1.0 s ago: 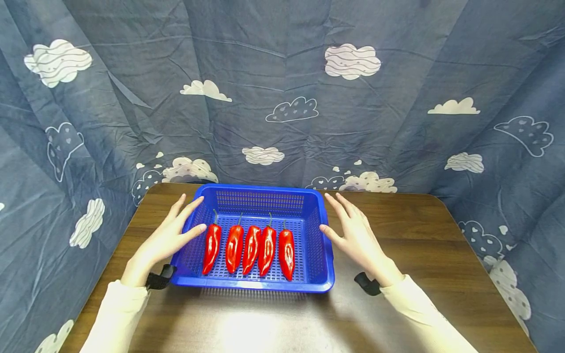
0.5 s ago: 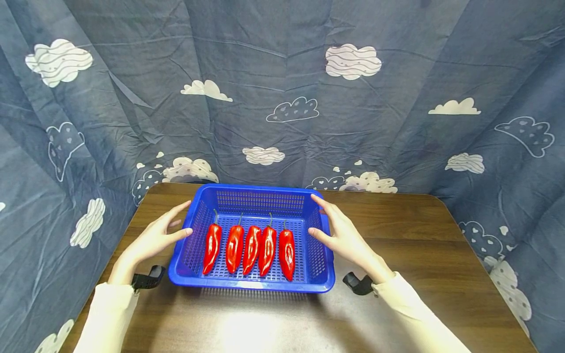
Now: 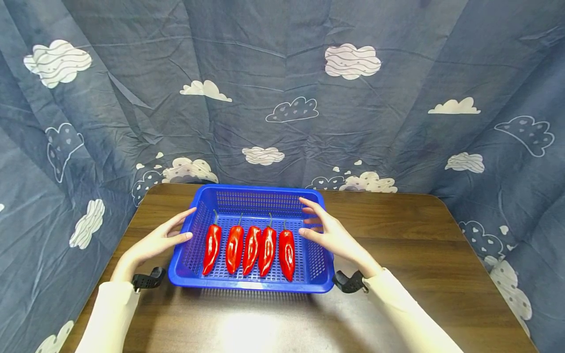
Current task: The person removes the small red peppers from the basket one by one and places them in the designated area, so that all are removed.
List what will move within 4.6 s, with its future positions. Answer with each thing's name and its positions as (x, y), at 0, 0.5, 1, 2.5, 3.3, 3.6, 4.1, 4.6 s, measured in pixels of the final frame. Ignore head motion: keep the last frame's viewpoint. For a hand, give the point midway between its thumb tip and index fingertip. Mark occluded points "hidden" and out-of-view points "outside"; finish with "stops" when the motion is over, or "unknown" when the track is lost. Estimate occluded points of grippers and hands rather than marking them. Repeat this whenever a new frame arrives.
red pepper: (287, 254) (287, 254) (287, 254) (287, 254) (287, 254) (286, 254) (285, 250) (286, 242)
right hand: (307, 214) (300, 214) (294, 215) (291, 230) (289, 238) (288, 239) (288, 234) (290, 227)

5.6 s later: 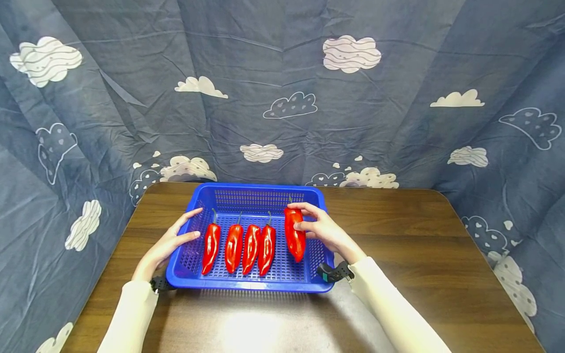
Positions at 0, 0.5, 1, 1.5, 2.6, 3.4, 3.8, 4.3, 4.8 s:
red pepper: (295, 233) (312, 229) (328, 226) (341, 228) (349, 236) (345, 240) stops
right hand: (300, 215) (316, 211) (333, 209) (345, 210) (353, 219) (351, 225) (351, 224) (356, 223) (361, 220)

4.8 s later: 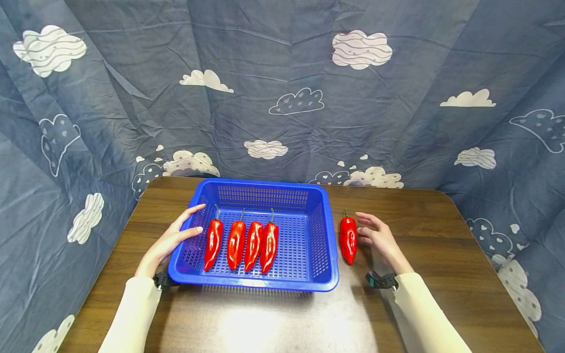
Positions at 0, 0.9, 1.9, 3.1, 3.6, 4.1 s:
right hand: (365, 220) (349, 207) (311, 207) (284, 217) (279, 224) (274, 230)

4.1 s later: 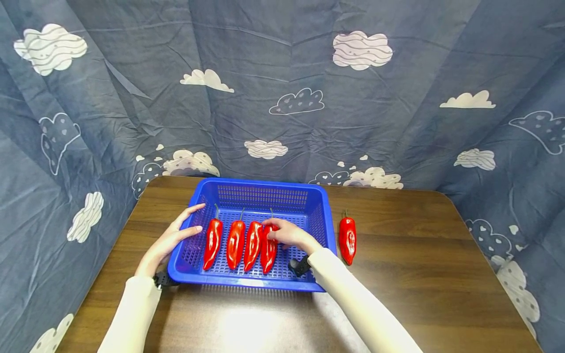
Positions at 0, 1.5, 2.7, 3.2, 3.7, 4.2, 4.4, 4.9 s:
red pepper: (268, 247) (275, 230) (301, 225) (316, 226) (332, 224) (346, 227) (351, 228) (359, 233)
right hand: (274, 230) (280, 215) (307, 208) (322, 208) (339, 207) (354, 209) (358, 211) (366, 218)

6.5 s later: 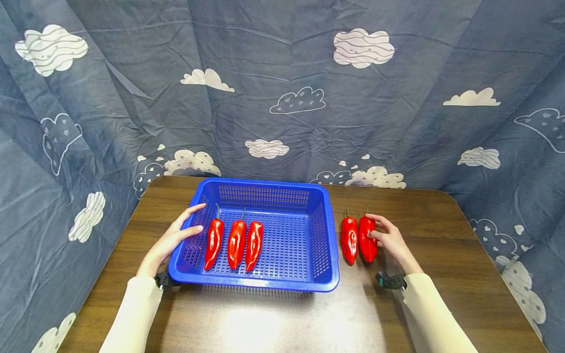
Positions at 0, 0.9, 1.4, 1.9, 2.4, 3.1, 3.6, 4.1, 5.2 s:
right hand: (375, 223) (374, 223) (381, 217) (368, 210) (352, 206) (333, 204) (316, 207) (301, 210) (275, 217)

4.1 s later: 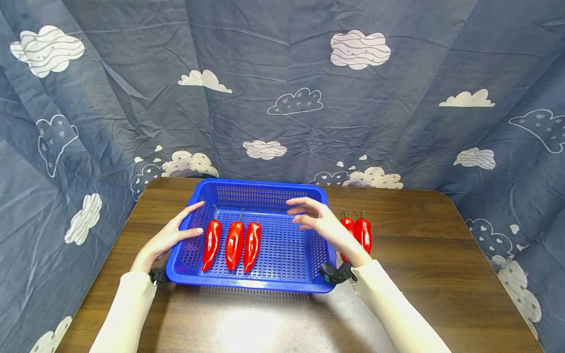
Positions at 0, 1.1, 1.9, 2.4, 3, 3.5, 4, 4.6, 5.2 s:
red pepper: (252, 245) (252, 245) (252, 245) (251, 247) (252, 247) (251, 241) (249, 234) (266, 225) (291, 220)
right hand: (298, 210) (273, 218) (266, 227) (259, 234) (259, 234) (259, 229) (260, 222) (274, 212) (299, 208)

